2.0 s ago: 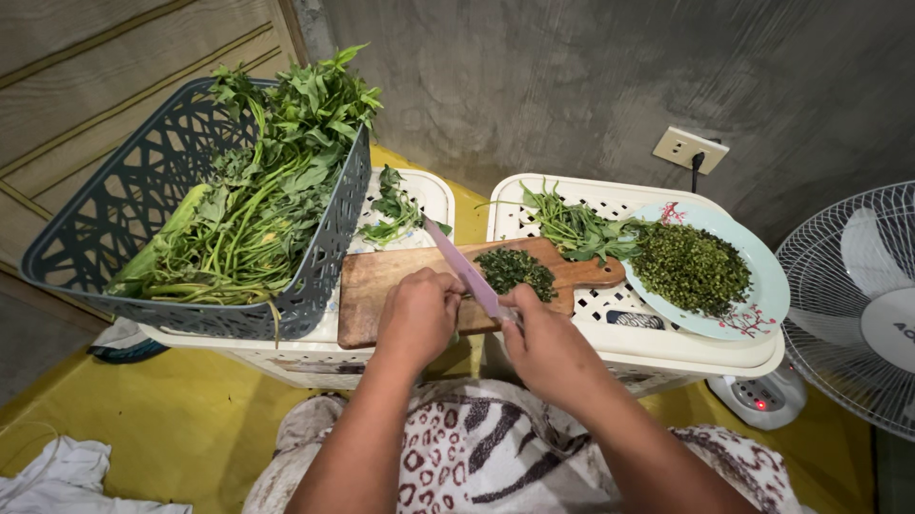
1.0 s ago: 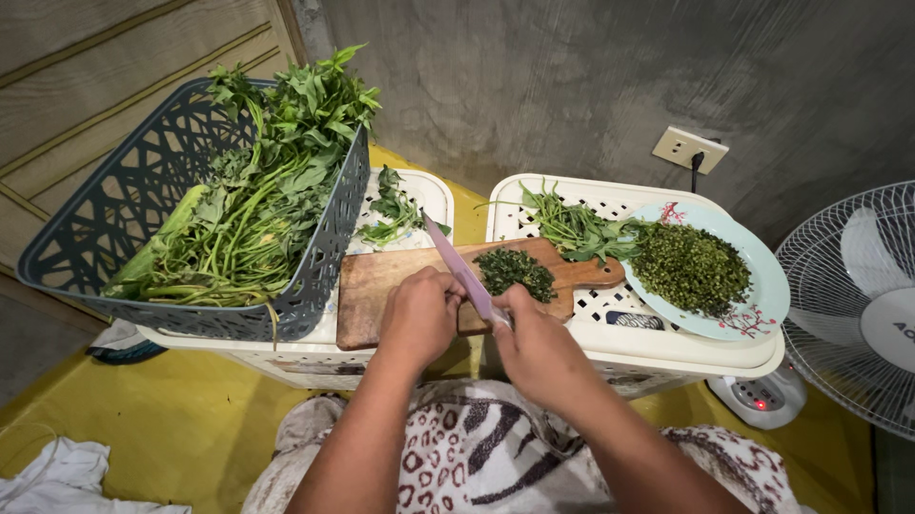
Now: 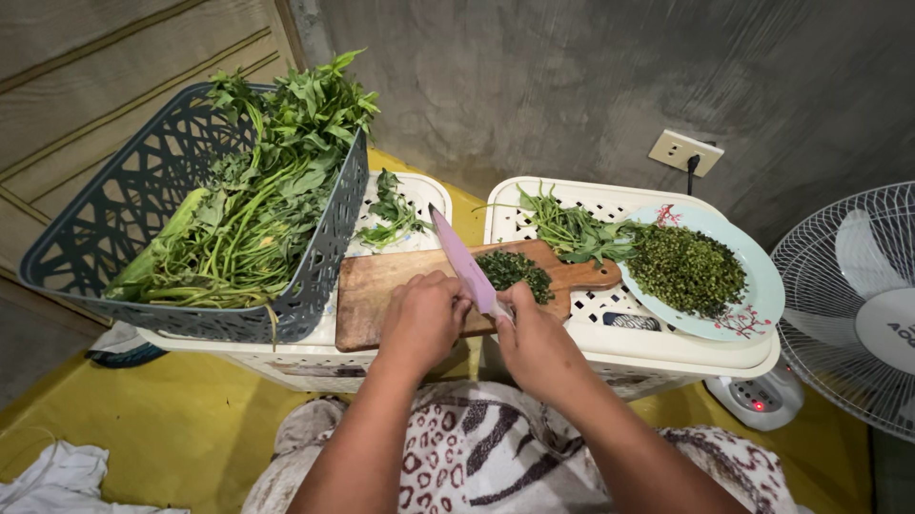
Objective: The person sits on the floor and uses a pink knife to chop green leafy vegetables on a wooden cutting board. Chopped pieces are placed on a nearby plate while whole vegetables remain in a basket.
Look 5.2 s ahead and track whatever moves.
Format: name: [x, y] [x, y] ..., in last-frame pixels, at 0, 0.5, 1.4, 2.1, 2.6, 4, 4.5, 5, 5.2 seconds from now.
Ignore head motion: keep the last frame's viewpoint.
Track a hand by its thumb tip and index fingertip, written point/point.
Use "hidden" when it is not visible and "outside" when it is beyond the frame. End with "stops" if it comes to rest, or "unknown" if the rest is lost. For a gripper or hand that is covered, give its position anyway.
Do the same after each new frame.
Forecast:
pink knife: [469, 270] [478, 277] [460, 267] [472, 279] [468, 282] [465, 277] [467, 279] [471, 288] [469, 289]
small bunch of leafy greens: [460, 304] [458, 339] [456, 341] [454, 340] [455, 340] [457, 335] [454, 310] stops
left hand: [464, 302]/[464, 300] [459, 299]/[458, 293] [459, 300]/[458, 296] [458, 301]/[458, 297] [458, 301]/[461, 300] [458, 300]/[462, 294] [451, 322]/[458, 301] [445, 316]/[460, 303] [447, 316]/[457, 304]
right hand: [498, 316]/[505, 298] [512, 321]/[515, 304] [487, 313]/[496, 297] [505, 323]/[511, 307] [498, 327]/[505, 313] [495, 323]/[502, 313] [502, 326]/[508, 312] [509, 333]/[511, 317] [504, 333]/[508, 316]

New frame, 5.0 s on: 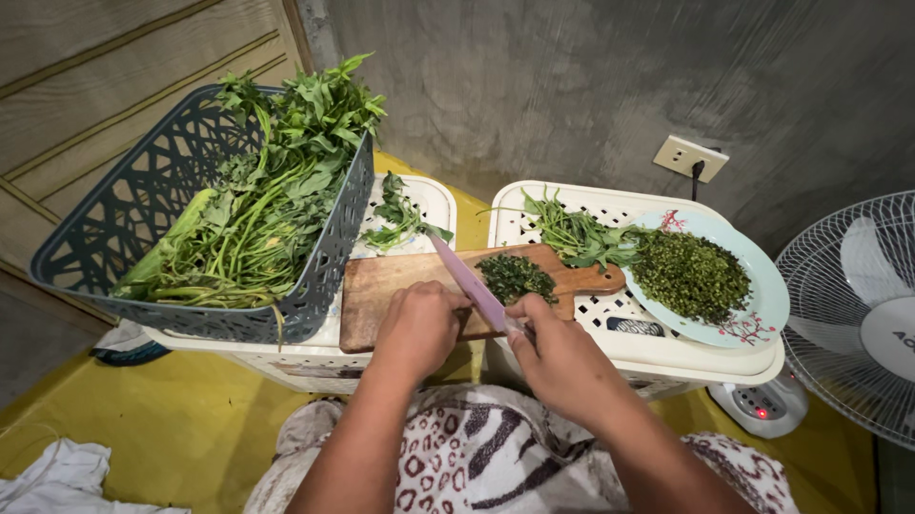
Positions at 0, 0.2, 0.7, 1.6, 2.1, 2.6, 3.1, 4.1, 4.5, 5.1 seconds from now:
pink knife: [476, 290] [474, 292] [460, 279] [477, 289] [474, 288] [478, 280] [478, 296] [472, 291] [476, 289] [474, 297]
left hand: [450, 318]/[464, 305] [451, 318]/[461, 306] [446, 313]/[461, 305] [451, 313]/[454, 307] [438, 302]/[441, 293] [458, 304]/[451, 298] [464, 302]/[457, 296] [454, 293]/[449, 292] [451, 303]/[452, 295] [454, 309]/[460, 301]
right hand: [514, 335]/[516, 319] [509, 335]/[513, 319] [490, 333]/[495, 316] [510, 334]/[516, 317] [510, 340]/[516, 325] [512, 327]/[517, 312] [512, 339]/[515, 320] [501, 340]/[495, 298] [512, 336]/[504, 305] [509, 346]/[501, 315]

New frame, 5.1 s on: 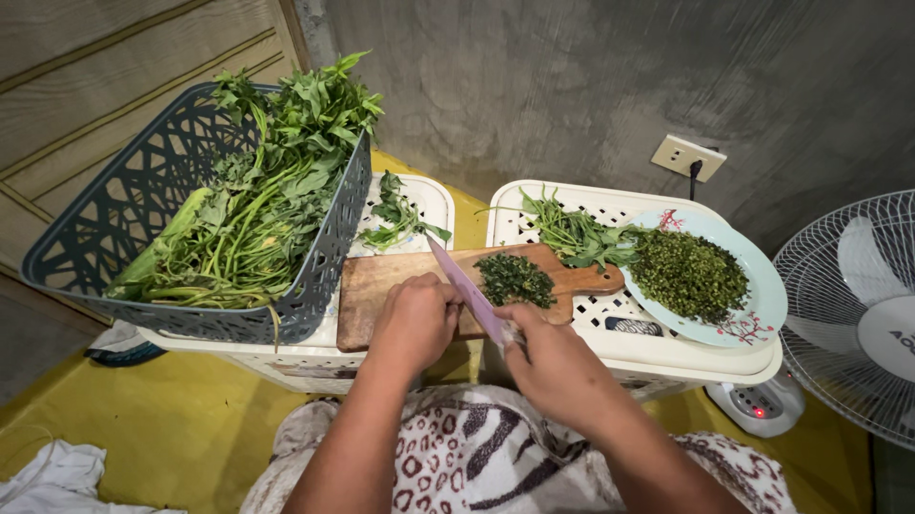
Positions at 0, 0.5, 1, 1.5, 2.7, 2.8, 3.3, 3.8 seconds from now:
pink knife: [473, 297] [458, 280] [470, 289] [474, 292] [471, 284] [477, 282] [475, 289] [470, 287]
left hand: [453, 308]/[459, 300] [446, 309]/[458, 303] [442, 297]/[442, 292] [452, 305]/[453, 300] [449, 299]/[447, 296] [449, 297]/[447, 296] [458, 305]/[458, 301] [459, 306]/[463, 302]
right hand: [508, 345]/[500, 315] [485, 330]/[480, 295] [508, 340]/[498, 311] [513, 341]/[504, 308] [505, 329]/[499, 302] [511, 330]/[506, 303] [510, 333]/[504, 308] [499, 335]/[494, 307]

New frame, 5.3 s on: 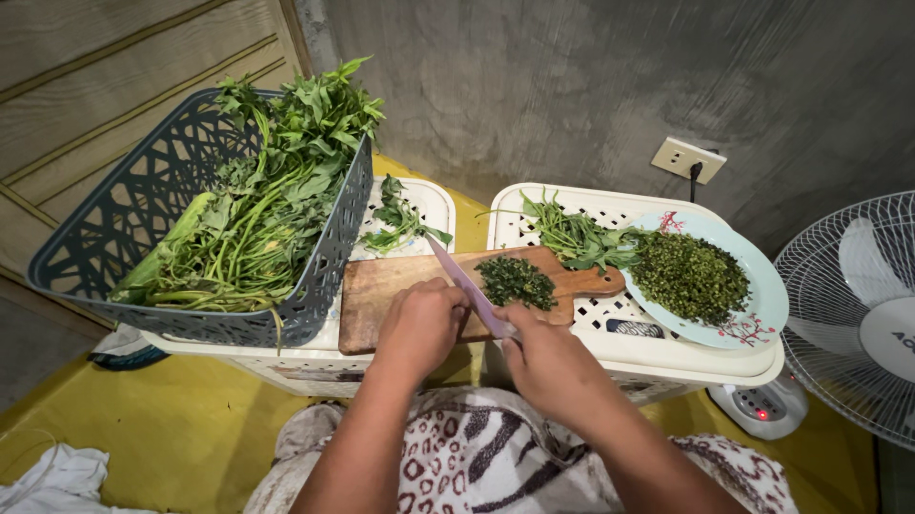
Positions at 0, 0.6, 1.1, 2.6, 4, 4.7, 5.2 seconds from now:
left hand: [458, 312]/[467, 304] [455, 305]/[460, 299] [454, 301]/[453, 301] [449, 304]/[449, 298] [446, 302]/[444, 298] [456, 309]/[455, 302] [454, 306]/[459, 302]
right hand: [502, 340]/[499, 315] [499, 337]/[495, 311] [506, 335]/[504, 307] [501, 333]/[497, 305] [501, 340]/[499, 316] [510, 343]/[507, 322] [484, 331]/[486, 313]

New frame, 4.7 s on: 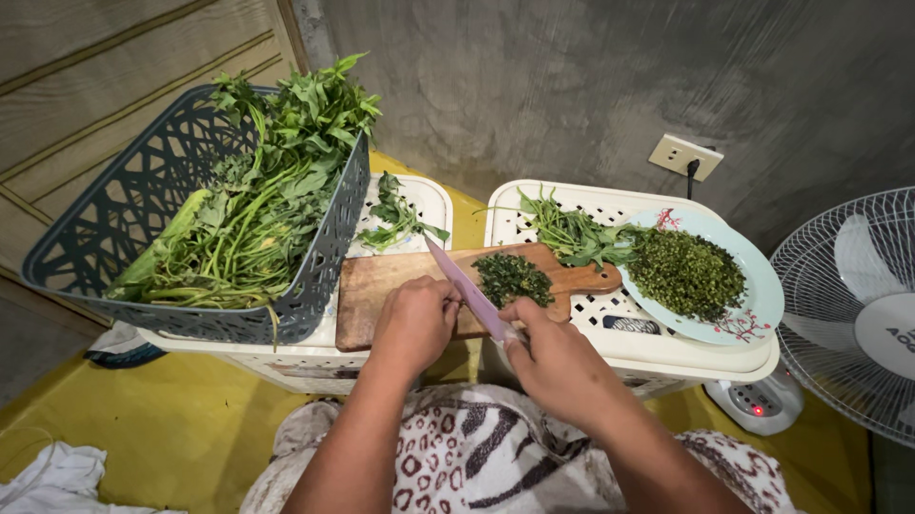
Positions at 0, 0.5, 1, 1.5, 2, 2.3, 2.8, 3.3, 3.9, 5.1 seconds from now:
pink knife: [472, 294] [457, 279] [476, 285] [474, 293] [465, 282] [462, 279] [475, 282] [470, 293] [457, 276] [471, 296]
right hand: [509, 340]/[506, 319] [482, 328]/[484, 310] [506, 332]/[509, 313] [508, 335]/[507, 315] [490, 329]/[493, 308] [491, 330]/[494, 310] [509, 330]/[508, 311] [506, 345]/[508, 323] [483, 321]/[483, 300] [503, 340]/[505, 321]

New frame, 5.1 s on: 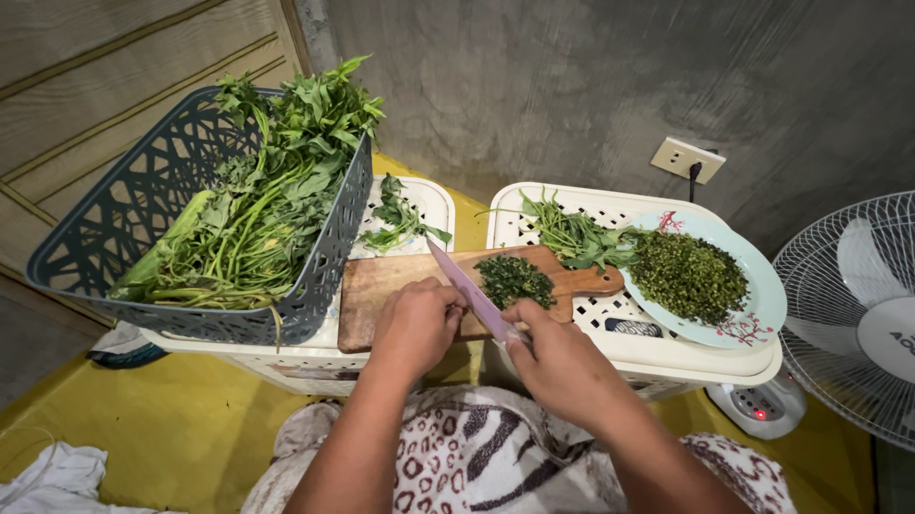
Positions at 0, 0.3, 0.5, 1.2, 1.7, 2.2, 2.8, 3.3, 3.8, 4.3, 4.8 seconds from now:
pink knife: [475, 296] [471, 292] [458, 277] [475, 282] [472, 288] [470, 281] [473, 295] [452, 269] [478, 281] [475, 288] [476, 296]
right hand: [507, 340]/[508, 321] [503, 338]/[505, 319] [483, 325]/[483, 305] [508, 327]/[509, 304] [504, 336]/[505, 322] [502, 326]/[502, 306] [509, 339]/[508, 319] [476, 315]/[478, 295] [505, 325]/[507, 306] [505, 333]/[505, 312] [508, 337]/[507, 317]

